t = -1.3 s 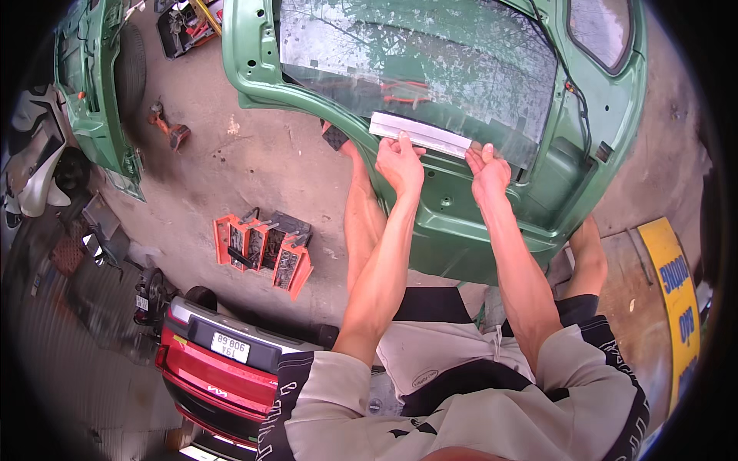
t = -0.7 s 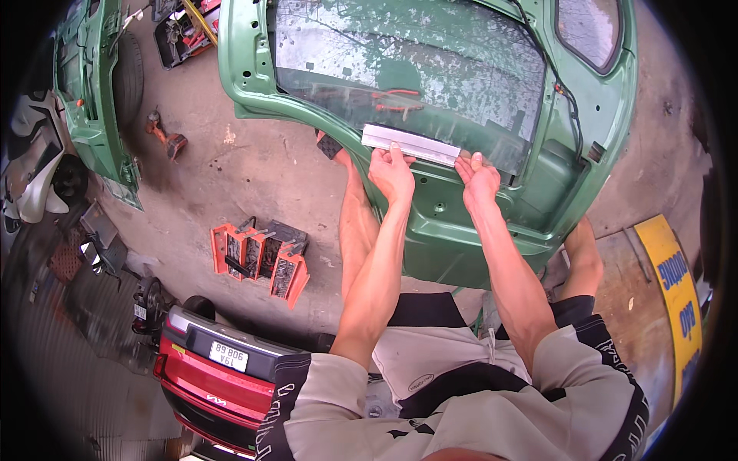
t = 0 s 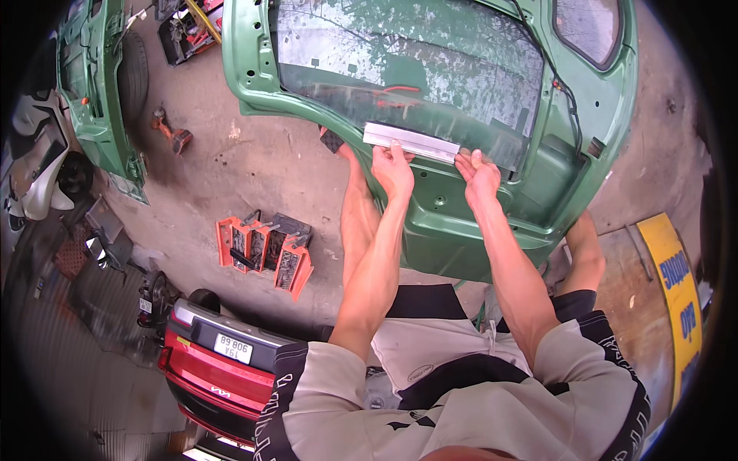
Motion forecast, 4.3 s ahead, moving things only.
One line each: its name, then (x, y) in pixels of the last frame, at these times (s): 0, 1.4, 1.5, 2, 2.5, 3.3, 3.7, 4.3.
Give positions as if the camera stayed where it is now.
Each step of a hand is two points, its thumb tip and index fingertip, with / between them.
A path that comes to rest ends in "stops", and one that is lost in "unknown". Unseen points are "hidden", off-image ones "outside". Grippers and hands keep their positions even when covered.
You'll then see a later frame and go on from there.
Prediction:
car window glass with metal bracket: (409, 75) (417, 73) (412, 72) (407, 67) (405, 69) (410, 70) (412, 93) (403, 104)
left hand: (395, 141)/(397, 145) (386, 136)/(396, 137) (388, 135)/(397, 138) (401, 137)/(406, 140) (399, 139)/(401, 141) (395, 149)/(395, 152) (392, 190)/(395, 186) (383, 206)/(385, 202)
right hand: (476, 150)/(468, 151) (428, 162)/(426, 148) (426, 160)/(423, 148) (419, 152)/(421, 145) (416, 154)/(414, 145) (409, 163)/(410, 155) (412, 206)/(411, 197) (486, 181)/(492, 176)

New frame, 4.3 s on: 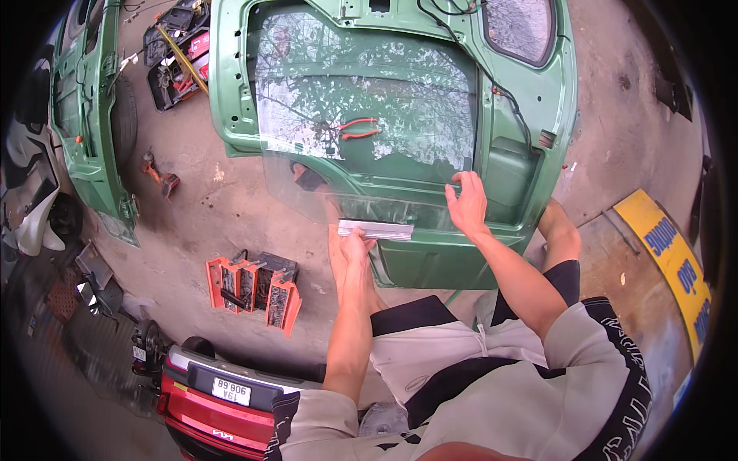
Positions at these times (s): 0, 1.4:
left hand: (361, 229)/(362, 226) (275, 190)/(273, 210)
right hand: (447, 189)/(452, 183) (480, 187)/(478, 201)

